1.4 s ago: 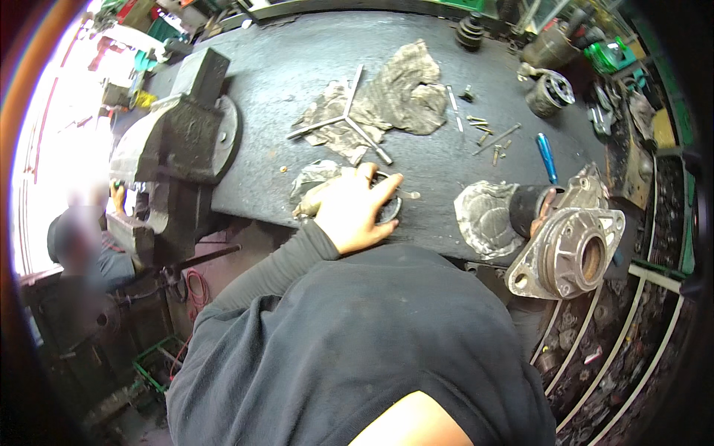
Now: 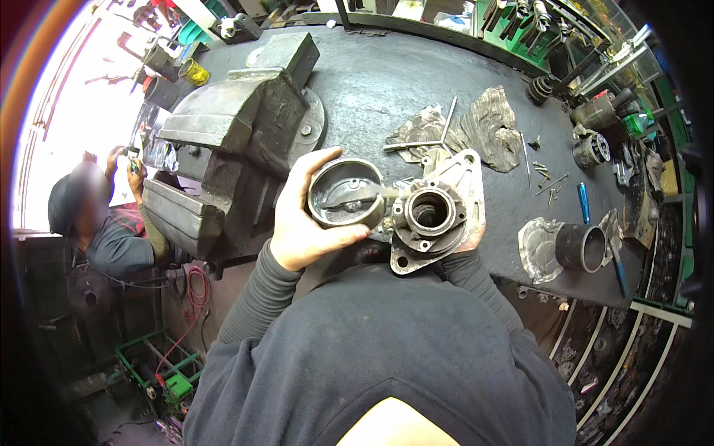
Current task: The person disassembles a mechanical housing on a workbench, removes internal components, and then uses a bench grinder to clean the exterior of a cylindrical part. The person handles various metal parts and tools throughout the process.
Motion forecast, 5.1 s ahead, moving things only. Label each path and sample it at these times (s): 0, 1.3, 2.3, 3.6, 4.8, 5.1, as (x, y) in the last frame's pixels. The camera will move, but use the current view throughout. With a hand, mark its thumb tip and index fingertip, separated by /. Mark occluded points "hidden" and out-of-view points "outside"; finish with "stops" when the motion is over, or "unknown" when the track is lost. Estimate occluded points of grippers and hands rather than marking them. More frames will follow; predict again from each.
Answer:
flanged cast metal housing: (444, 210) (498, 223) (506, 222) (516, 227) stops
round metal end cap: (347, 195) (336, 206) (355, 212) (341, 220) (349, 226) (354, 204)
brass-colored cylindrical solenoid: (389, 206) (389, 206) (389, 206) (369, 211) (345, 206) (344, 223)
metal ring with holes: (430, 212) (480, 214) (471, 205) stops
left hand: (369, 232)/(337, 150) (308, 193)/(345, 185) (326, 206)/(359, 190) (314, 203)/(335, 194) (329, 188)/(355, 186) (321, 199)/(349, 196)
right hand: (478, 207)/(454, 182) (526, 240)/(523, 216) (525, 229)/(532, 211) (380, 231)/(364, 184) (334, 216)/(344, 188) (362, 214)/(370, 187)

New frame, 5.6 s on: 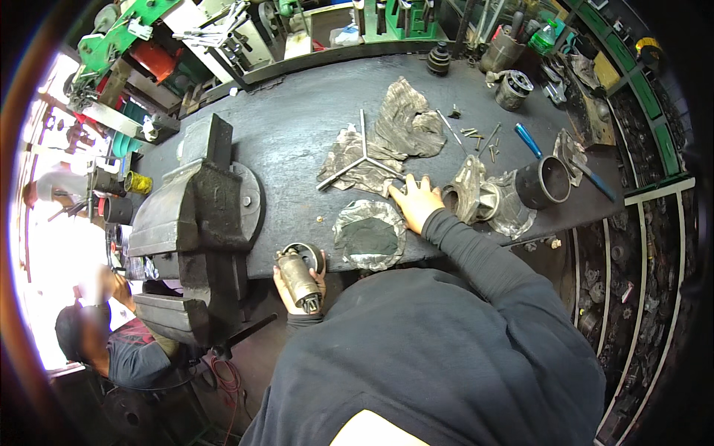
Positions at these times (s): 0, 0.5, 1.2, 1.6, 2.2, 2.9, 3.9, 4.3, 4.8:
flanged cast metal housing: (469, 194) (469, 194) (461, 200) (456, 196) (461, 199) (460, 199) (459, 196) (459, 194) (421, 220)
round metal end cap: (303, 259) (302, 249) (322, 260) (320, 284) (316, 289) (317, 283) (318, 298) (316, 309) (311, 345)
brass-colored cylindrical solenoid: (299, 280) (291, 270) (316, 287) (325, 310) (315, 316) (319, 310) (322, 325) (322, 335) (322, 365)
metal ring with holes: (440, 199) (470, 197) (500, 227) (502, 212) (511, 204) (505, 195) (498, 148) (491, 147) (470, 199)
left hand: (272, 267)/(291, 250) (263, 258)/(287, 239) (288, 274)/(303, 252) (288, 307)/(303, 281) (284, 313)/(296, 286) (290, 307)/(295, 281) (293, 324)/(297, 299) (294, 336)/(294, 312) (294, 376)/(297, 351)
right hand: (403, 219)/(390, 187) (463, 221)/(466, 172) (522, 209)/(493, 199) (522, 190)/(491, 183) (524, 182)/(499, 177) (514, 169)/(489, 176) (503, 124)/(472, 128) (496, 123)/(465, 131) (471, 184)/(432, 186)

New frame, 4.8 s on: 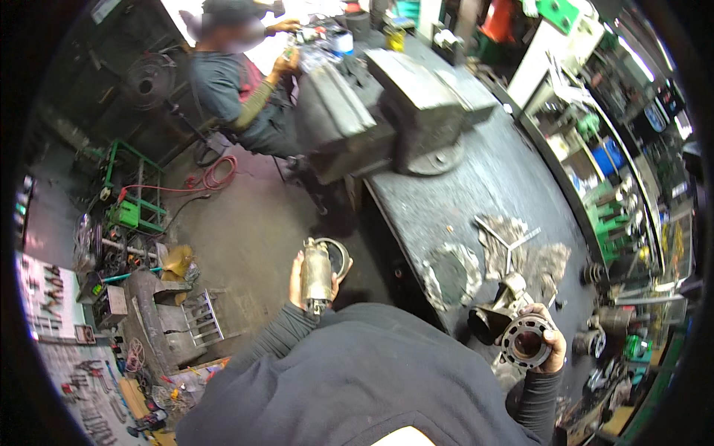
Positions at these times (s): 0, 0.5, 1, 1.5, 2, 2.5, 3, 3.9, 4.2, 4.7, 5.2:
flanged cast metal housing: (498, 312) (261, 238) (157, 187) (155, 112) (198, 64) (244, 24) (295, 13) outside outside outside outside
round metal end cap: (332, 258) (202, 277) (149, 275) (137, 192) (178, 83) (230, 25) (252, 11) outside outside outside outside
brass-colored cylindrical solenoid: (317, 275) (199, 295) (149, 290) (133, 201) (170, 91) (224, 31) (245, 14) outside outside outside outside
metal ring with holes: (528, 341) (271, 252) (155, 177) (152, 107) (194, 62) (241, 23) (297, 12) outside outside outside outside
left hand: (292, 249)/(320, 246) (178, 284)/(197, 271) (132, 285)/(145, 275) (124, 193)/(134, 189) (165, 86)/(172, 82) (221, 26)/(228, 24) (242, 9)/(251, 13) outside outside outside outside
right hand: (549, 333)/(528, 308) (268, 237)/(268, 227) (164, 169)/(164, 172) (160, 105)/(161, 107) (199, 60)/(203, 59) (244, 17)/(248, 18) (300, 2)/(301, 4) outside outside outside outside

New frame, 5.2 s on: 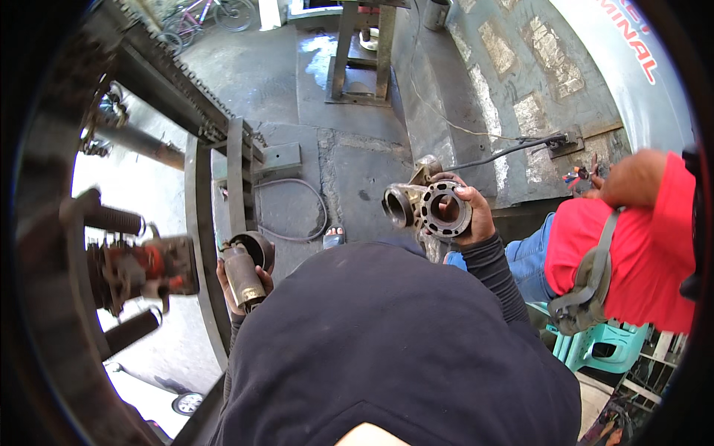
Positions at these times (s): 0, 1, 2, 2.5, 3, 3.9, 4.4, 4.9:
flanged cast metal housing: (408, 198) (452, 58) (462, 65) stops
round metal end cap: (253, 250) (330, 24) (358, 23) (363, 18) (351, 34) (433, 23) stops
brass-colored cylindrical solenoid: (243, 278) (295, 45) (322, 37) (325, 34) (310, 45) (409, 41) (420, 49) (437, 52)
metal ring with holes: (445, 209) (459, 86) (458, 114) (466, 107) stops
left hand: (208, 269)/(232, 248) (299, 33)/(308, 45) (315, 23)/(331, 35) (327, 15)/(333, 38) (313, 36)/(326, 45) (398, 33)/(408, 48) (411, 33)/(412, 42) (418, 36)/(430, 49)
right hand: (461, 190)/(437, 178) (459, 91)/(453, 83) (454, 116)/(458, 111) (465, 100)/(462, 103) (462, 102)/(465, 104) (422, 38)/(428, 47) (413, 48)/(431, 51) (443, 48)/(443, 59)

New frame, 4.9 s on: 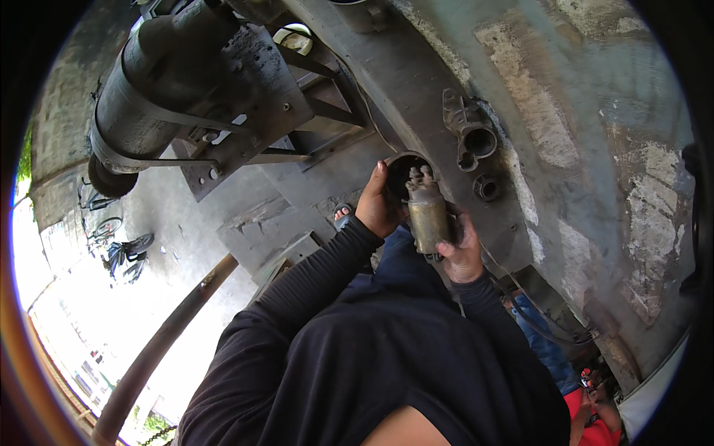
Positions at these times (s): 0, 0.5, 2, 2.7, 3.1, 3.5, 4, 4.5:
round metal end cap: (406, 175) (421, 87) (434, 75) stops
brass-colored cylindrical solenoid: (428, 217) (483, 251) hidden hidden hidden hidden (240, 281) (195, 240)
left hand: (377, 160)/(408, 155) (404, 74)/(403, 82) (254, 254)/(252, 247) (266, 285)/(265, 279) (279, 308)/(279, 304) (287, 299)/(286, 292) (242, 272)/(235, 269) (200, 241)/(193, 226)
right hand: (439, 245)/(442, 201) (491, 276)/(490, 241) (559, 321)/(564, 315) (381, 151)/(375, 138) (254, 172)/(255, 147) (245, 141)/(235, 109) (262, 168)/(245, 143) (218, 217)/(217, 196)

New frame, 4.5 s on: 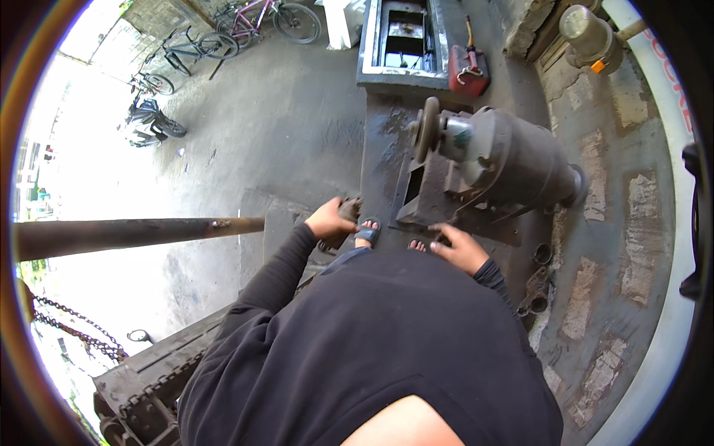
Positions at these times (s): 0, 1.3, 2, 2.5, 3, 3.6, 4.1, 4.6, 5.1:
brass-colored cylindrical solenoid: (341, 221) (363, 207) (361, 210) (368, 210) (365, 213) (361, 213) (363, 216) (366, 219) (372, 222)
left hand: (354, 230)/(345, 208) (353, 226)/(366, 174) (352, 224)/(366, 173) (351, 218)/(371, 176) (351, 226)/(368, 181) (357, 225)/(369, 179) (354, 222)/(372, 184) (353, 214)/(374, 185) (355, 215)/(377, 188)
right hand: (432, 246)/(431, 228) (349, 219)/(366, 195) (374, 212)/(380, 216) (382, 207)/(384, 220) (376, 208)/(384, 217) (380, 207)/(385, 209) (382, 218)/(385, 211) (385, 220)/(391, 208) (386, 228)/(388, 209)

